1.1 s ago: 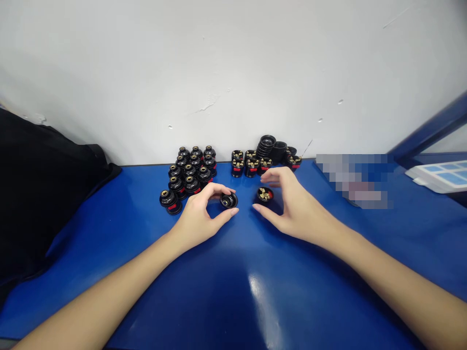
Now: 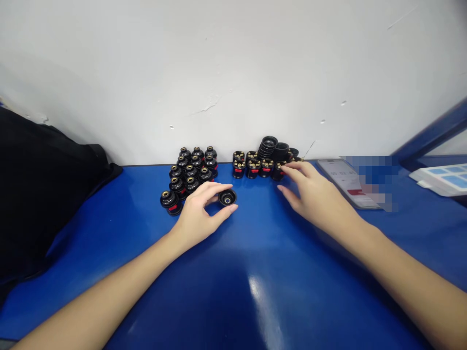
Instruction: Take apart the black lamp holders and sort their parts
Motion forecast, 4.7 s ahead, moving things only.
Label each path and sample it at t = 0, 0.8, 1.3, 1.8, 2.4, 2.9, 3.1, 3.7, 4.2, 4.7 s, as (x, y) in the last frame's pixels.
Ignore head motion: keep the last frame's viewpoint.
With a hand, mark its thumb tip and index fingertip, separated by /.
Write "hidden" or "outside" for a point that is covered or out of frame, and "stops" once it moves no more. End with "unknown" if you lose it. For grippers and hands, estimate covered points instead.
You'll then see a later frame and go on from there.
black lamp holder cap: (228, 198) (238, 212) (257, 166) (268, 138) (269, 139) (268, 139) (268, 138) (267, 142) (269, 138) (269, 138)
black socket body with brass terminals: (206, 179) (206, 179) hidden hidden hidden hidden hidden hidden (219, 194) (236, 204)
black lamp holder cap: (205, 172) (205, 172) hidden hidden hidden hidden hidden hidden (220, 185) (227, 197)
left hand: (235, 206)/(235, 188) (246, 225)/(242, 192) (226, 203)/(228, 178) (219, 198)/(218, 179) (217, 196)/(215, 173) (216, 196)/(214, 173) (216, 196)/(215, 174) (213, 193)/(211, 167) (217, 194)/(223, 180) (228, 206)/(233, 186)
right hand: (281, 185)/(277, 169) (256, 219)/(242, 217) (269, 174)/(257, 174) (275, 145)/(267, 144) (272, 145)/(263, 141) (272, 148)/(268, 142) (271, 145)/(268, 140) (263, 150)/(255, 143) (235, 205)/(229, 194) (235, 214)/(233, 203)

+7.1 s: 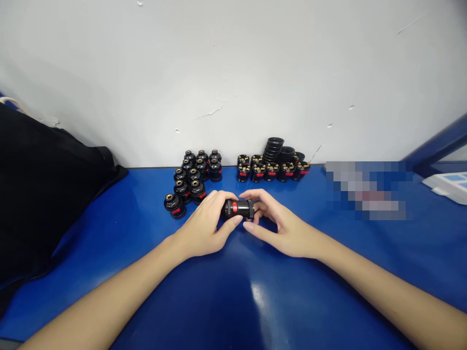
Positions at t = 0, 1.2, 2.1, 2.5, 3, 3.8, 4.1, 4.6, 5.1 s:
black threaded ring: (251, 209) (251, 209) (252, 209) (253, 207) (252, 207) (250, 206) (252, 208) (254, 209) (251, 176)
right hand: (245, 218)/(240, 200) (246, 220)/(241, 202) (248, 212)/(243, 204) (247, 220)/(243, 206) (248, 218)/(246, 203) (249, 212)/(244, 202) (248, 208)/(242, 202) (252, 220)/(247, 201) (254, 185)/(253, 184)

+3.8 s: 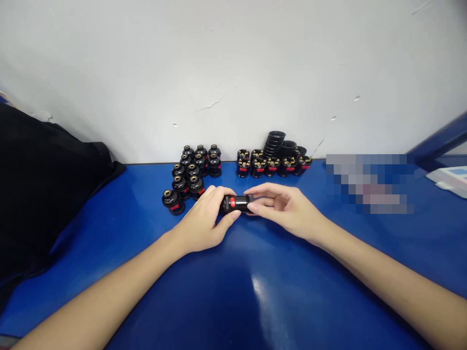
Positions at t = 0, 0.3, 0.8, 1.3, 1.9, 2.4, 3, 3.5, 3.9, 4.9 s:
black socket body with brass terminals: (240, 202) (241, 203) (239, 201) (242, 206) (241, 206) (241, 205) (247, 209) (251, 208) (251, 206) (247, 208)
black threaded ring: (250, 201) (252, 203) (254, 204) (251, 171) (227, 162) stops
left hand: (238, 212)/(237, 201) (238, 211)/(238, 201) (239, 204)/(236, 202) (238, 212)/(236, 206) (239, 213)/(236, 207) (239, 213)/(237, 201) (243, 211)/(241, 204) (242, 202)/(238, 210) (245, 207)/(239, 202) (240, 216)/(237, 202)
right hand: (249, 207)/(244, 198) (247, 203)/(242, 197) (252, 216)/(247, 196) (254, 179)/(253, 178) (227, 164)/(228, 165) (229, 159)/(228, 164) (243, 197)/(247, 219) (244, 209)/(239, 207) (248, 214)/(246, 202) (250, 206)/(245, 203)

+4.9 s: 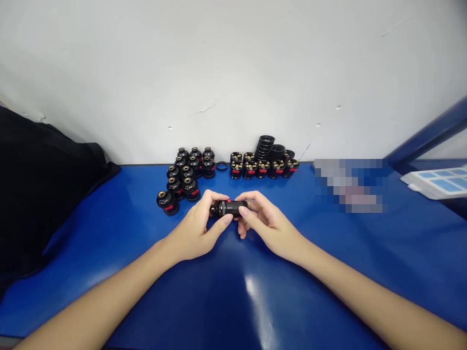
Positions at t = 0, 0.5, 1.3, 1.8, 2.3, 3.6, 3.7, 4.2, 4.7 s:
black socket body with brass terminals: (236, 208) (237, 208) (241, 210) (244, 208) (251, 201) (285, 184) (289, 180) (292, 177) (292, 177)
black lamp holder cap: (218, 209) (221, 206) (224, 210) (223, 208) (217, 203) (217, 200) (217, 200) (217, 200) (224, 208)
left hand: (230, 216)/(228, 203) (233, 213)/(229, 202) (236, 220)/(234, 203) (235, 214)/(231, 200) (230, 211)/(224, 197) (225, 207)/(228, 191) (224, 207)/(228, 192) (225, 207)/(228, 191) (234, 221)/(231, 184)
right hand: (238, 207)/(235, 203) (238, 217)/(241, 205) (243, 204)/(240, 206) (242, 216)/(251, 208) (241, 213)/(258, 197) (285, 184)/(278, 173) (292, 181)/(283, 170) (295, 178)/(288, 167) (250, 216)/(229, 209)

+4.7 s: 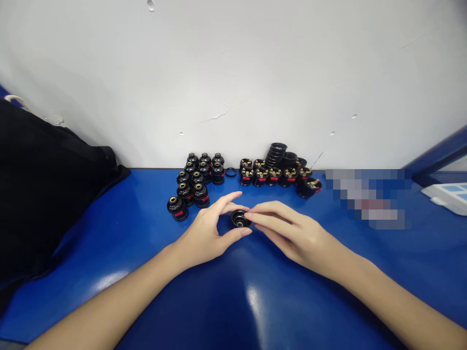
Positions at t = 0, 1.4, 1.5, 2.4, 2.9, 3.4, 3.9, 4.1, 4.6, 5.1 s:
black lamp holder cap: (240, 219) (281, 143) stops
black lamp holder with red switch: (218, 174) (218, 174) (218, 174) (243, 199) (246, 207) (242, 216) stops
left hand: (248, 232)/(245, 193) (204, 198)/(212, 176) (205, 198)/(210, 177) (207, 198)/(217, 179) (237, 217)/(244, 194) (242, 227)/(242, 214) (245, 227)/(243, 222) (244, 226)/(243, 218) stops
right hand: (265, 228)/(245, 219) (286, 147)/(280, 143) (280, 149)/(272, 143) (242, 199)/(235, 194) (244, 221)/(239, 210) (248, 225)/(247, 215) (248, 229)/(248, 217) (248, 232)/(248, 213) (255, 216)/(248, 203) (253, 226)/(246, 208)

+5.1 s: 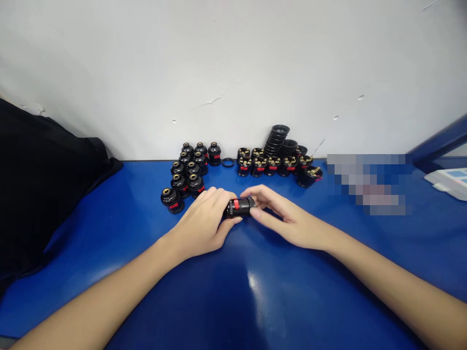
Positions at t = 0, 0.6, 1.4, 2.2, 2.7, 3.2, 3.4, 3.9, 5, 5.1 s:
right hand: (250, 216)/(242, 198) (248, 225)/(241, 197) (248, 216)/(245, 200) (250, 214)/(240, 193) (248, 216)/(243, 196) (246, 211)/(241, 195) (248, 204)/(243, 200) (247, 205)/(243, 195) (251, 217)/(248, 198) (250, 218)/(245, 195)

